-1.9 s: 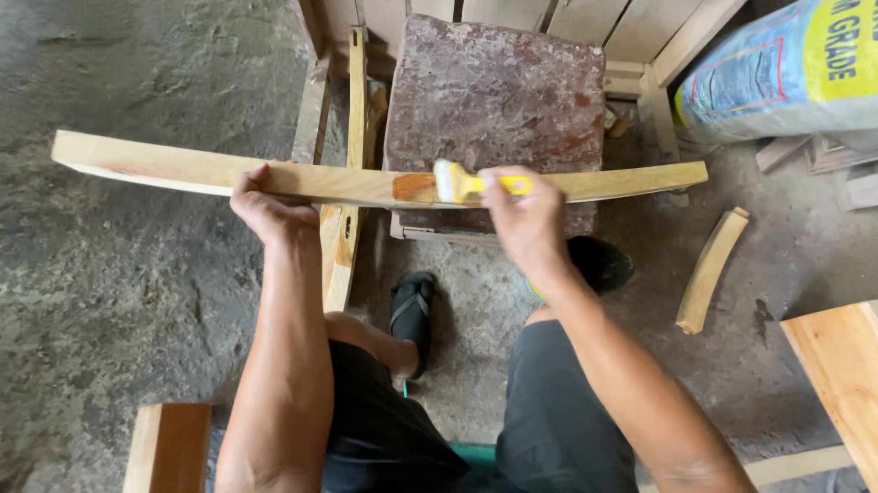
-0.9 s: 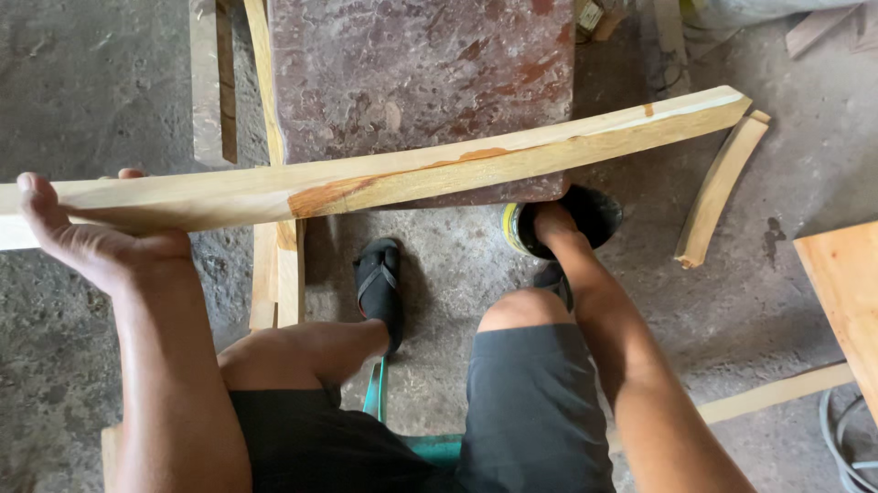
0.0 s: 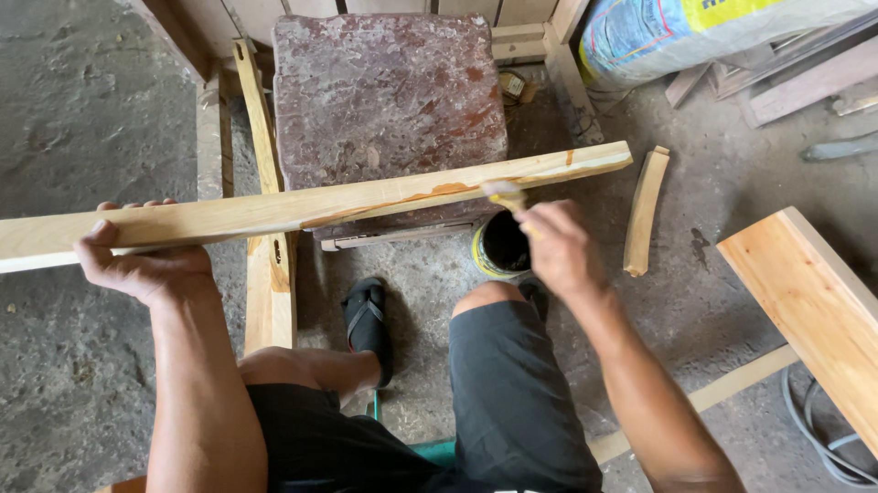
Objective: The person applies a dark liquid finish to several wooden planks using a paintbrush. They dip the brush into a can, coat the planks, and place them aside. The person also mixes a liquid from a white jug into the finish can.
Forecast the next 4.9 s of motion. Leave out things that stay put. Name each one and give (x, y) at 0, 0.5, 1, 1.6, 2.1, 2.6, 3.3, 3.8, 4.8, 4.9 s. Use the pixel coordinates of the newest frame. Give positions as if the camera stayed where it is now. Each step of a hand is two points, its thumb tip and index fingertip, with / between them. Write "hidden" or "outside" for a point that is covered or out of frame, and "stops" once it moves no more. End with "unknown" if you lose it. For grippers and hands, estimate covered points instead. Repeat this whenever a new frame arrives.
long curved wooden plank: (288, 211) (287, 209) (299, 201) (279, 222) (263, 251) (269, 261) (283, 250) (273, 281) (288, 316) (299, 318)
yellow paintbrush: (513, 204) (590, 148) (602, 141) (464, 197) (440, 198) (371, 217) (484, 145) (565, 46) (534, 142) (542, 136)
left hand: (97, 233)/(101, 208) (57, 261)/(59, 240) (52, 256)/(53, 238) (54, 266)/(78, 246) (127, 253)/(136, 252) (165, 275)/(182, 277) (169, 274)/(172, 277) (133, 344)/(145, 348) (278, 401)/(281, 392) (295, 398)/(298, 386)
right hand: (528, 227)/(520, 214) (601, 161)/(590, 148) (615, 150)/(611, 142) (476, 210)/(471, 202) (440, 205)/(436, 194) (389, 219)/(381, 207) (495, 148)/(493, 140) (576, 43)/(570, 41) (556, 145)/(552, 136) (567, 136)/(561, 127)

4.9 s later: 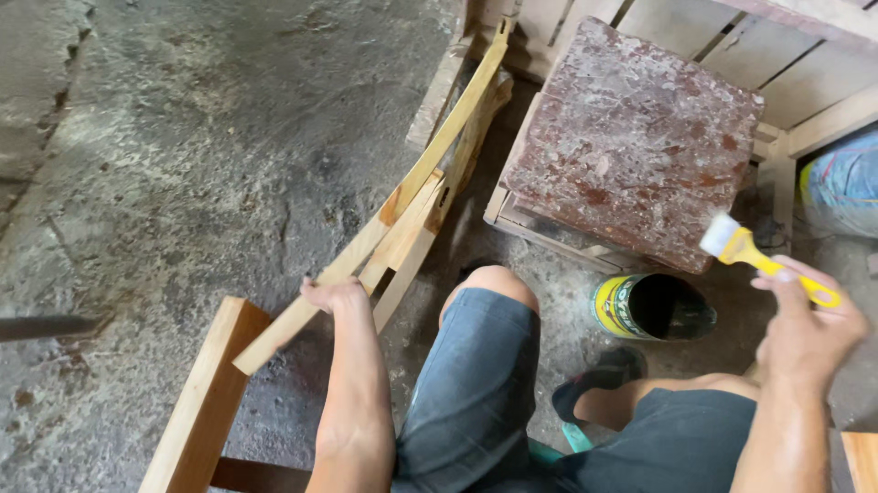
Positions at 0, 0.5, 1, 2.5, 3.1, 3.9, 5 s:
long curved wooden plank: (383, 219) (328, 258) stops
yellow paintbrush: (759, 259) (733, 348) (673, 409) (765, 230) (713, 227) (755, 233) (765, 209)
short curved wooden plank: (813, 358) (813, 358) (813, 358) (532, 187) (546, 225) (546, 216) (535, 203)
left hand: (307, 276)/(315, 269) (280, 217)/(287, 219) (618, 358)/(627, 339) (514, 259)/(499, 229) (522, 275)/(516, 257) (509, 262)/(504, 234) (501, 241)/(492, 225)
right hand: (788, 279)/(789, 266) (735, 375)/(736, 375) (644, 384)/(659, 393) (776, 277)/(788, 256) (712, 266)/(717, 241) (728, 257)/(739, 230) (729, 234)/(741, 215)

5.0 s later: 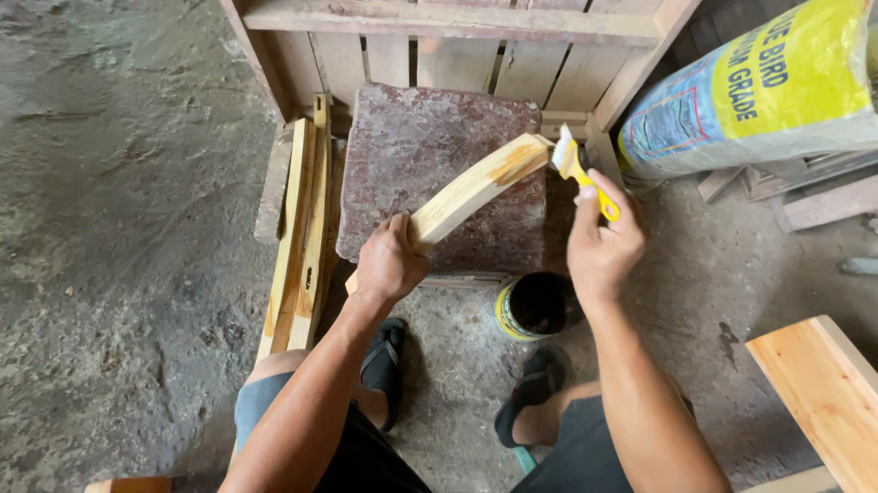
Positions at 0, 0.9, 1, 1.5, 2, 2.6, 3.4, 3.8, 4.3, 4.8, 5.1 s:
yellow paintbrush: (582, 175) (560, 150) (575, 159) (572, 134) (574, 132) (566, 155) (529, 197) (538, 323) (533, 309) (593, 232) (582, 215)
short curved wooden plank: (444, 211) (443, 162) (433, 156) (447, 180) (454, 187) (458, 188) (446, 210) (444, 231) (454, 240) (493, 257) (510, 230)
left hand: (421, 248)/(410, 235) (433, 203)/(449, 208) (422, 196)/(444, 204) (447, 225)/(439, 215) (448, 239)/(436, 218) (434, 237)/(412, 191) (436, 254)/(425, 235) (441, 271)/(422, 259) (451, 275)/(431, 260) (489, 289)/(474, 279) (490, 267)/(476, 252)
right hand: (565, 200)/(568, 184) (572, 169)/(572, 155) (589, 169)/(589, 153) (602, 142)/(604, 131) (588, 140)/(585, 135) (571, 164)/(571, 153) (552, 197)/(552, 187) (538, 320)/(538, 315) (539, 307)/(539, 303) (603, 255)/(604, 237) (599, 227)/(596, 217)

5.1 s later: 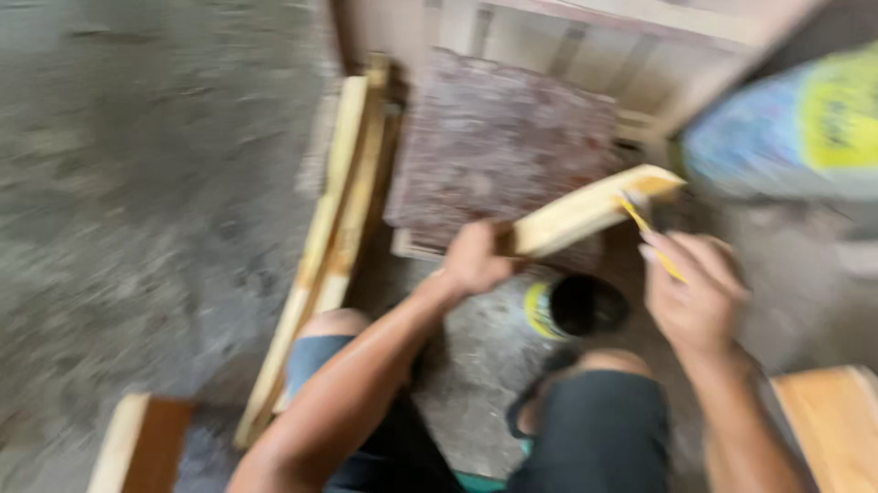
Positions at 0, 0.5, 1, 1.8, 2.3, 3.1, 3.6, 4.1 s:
yellow paintbrush: (648, 230) (475, 131) (369, 92) (364, 113) (332, 126) (575, 285) (750, 392) (659, 163)
short curved wooden plank: (556, 226) (265, 133) (312, 207) (306, 214) (277, 211) (221, 320) stops
open green and yellow finish can: (573, 307) (573, 307) (573, 307) (573, 307) (573, 307) (481, 348) (575, 396) (267, 45)
left hand: (526, 260)/(513, 241) (301, 186)/(280, 172) (324, 246)/(303, 221) (325, 247)/(304, 221) (310, 233)/(273, 210) (449, 366)/(444, 382) (490, 376)/(482, 362) (280, 100)/(284, 83)
right hand: (662, 248)/(663, 237) (494, 133)/(492, 120) (362, 97)/(363, 87) (363, 96)/(372, 100) (342, 139)/(335, 128) (593, 321)/(595, 307) (759, 436)/(774, 420) (648, 197)/(657, 169)

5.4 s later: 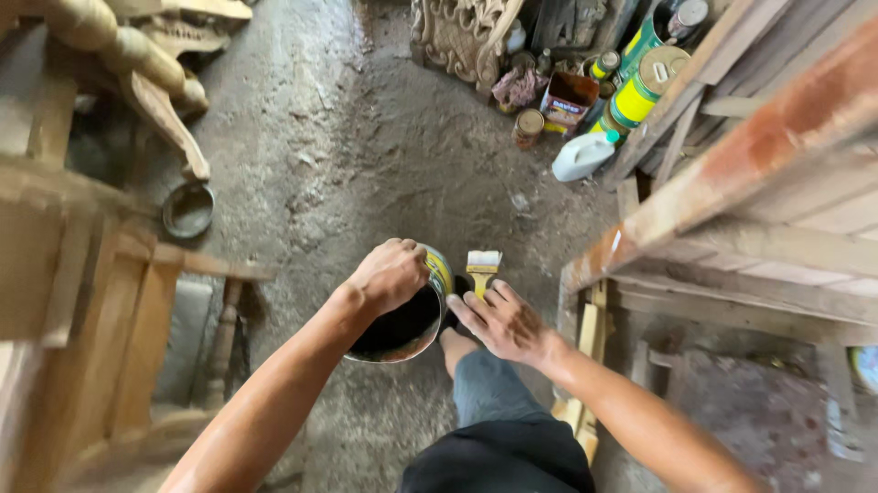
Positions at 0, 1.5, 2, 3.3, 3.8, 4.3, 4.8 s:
yellow paintbrush: (481, 278) (556, 180) (546, 196) (565, 211) (569, 215) stops
open green and yellow finish can: (398, 308) (566, 155) (553, 172) (564, 197) (568, 200) (571, 197) (578, 192)
small white plastic bottle: hidden hidden (538, 46) (524, 211) stops
open rectangular Davies tin: (567, 103) (567, 103) (567, 103) (583, 105) outside (512, 47) (474, 96)
left hand: (425, 278)/(417, 277) (550, 46)/(560, 32) (561, 19)/(566, 3) (565, 108)/(567, 96) outside (486, 53)/(483, 49) (470, 104)/(473, 88)
right hand: (472, 321)/(449, 299) (553, 180)/(561, 179) (544, 192)/(552, 195) (561, 204)/(567, 212) (564, 209)/(572, 216) (565, 205)/(572, 214) (569, 203)/(572, 211)

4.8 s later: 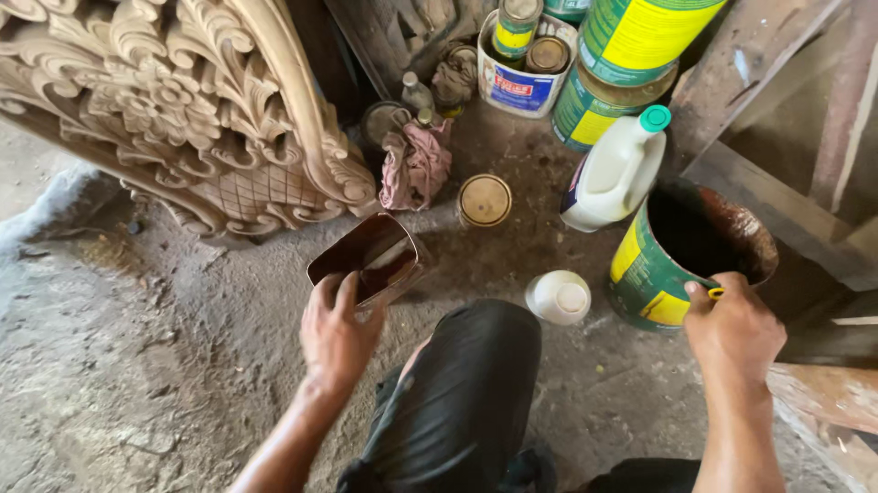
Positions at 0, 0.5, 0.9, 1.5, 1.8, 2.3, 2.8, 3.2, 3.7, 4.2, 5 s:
yellow paintbrush: (715, 292) (723, 303) (727, 312) (706, 305) (718, 318) (729, 317) (743, 327) (725, 330) (740, 321) (742, 330) (732, 345)
open green and yellow finish can: (687, 256) (692, 264) (692, 256) (687, 255) (690, 269) (701, 274) (709, 277) (697, 282) (736, 283) (744, 289) (722, 293)
small white plastic bottle: (558, 297) (558, 297) (558, 297) (558, 297) (558, 297) (558, 297) (558, 297) (558, 297) (580, 309) (565, 302) (573, 313)
open rectangular Davies tin: (368, 264) (352, 251) (352, 251) (352, 251) (352, 251) (460, 141) (542, 126) (530, 123) stops
small round can with tan lid: (484, 203) (490, 189) (487, 103) (490, 106) (482, 99) stops
left hand: (385, 304)/(364, 278) (508, 192)/(495, 152) (487, 104)/(486, 71) (495, 97)/(488, 80) (368, 313)/(355, 264) (349, 170)/(352, 169) (476, 144)/(487, 150) (492, 209)/(487, 191) (582, 332)/(614, 317) (586, 329)/(616, 299) (580, 323)/(592, 314)
right hand: (696, 286)/(717, 295) (698, 296)/(718, 301) (697, 297)/(717, 305) (688, 294)/(710, 300) (699, 303)/(723, 301) (705, 309)/(730, 311) (718, 308)/(743, 310) (710, 313)/(735, 312) (727, 308)/(750, 316) (729, 317)/(751, 323) (711, 340)/(739, 333)

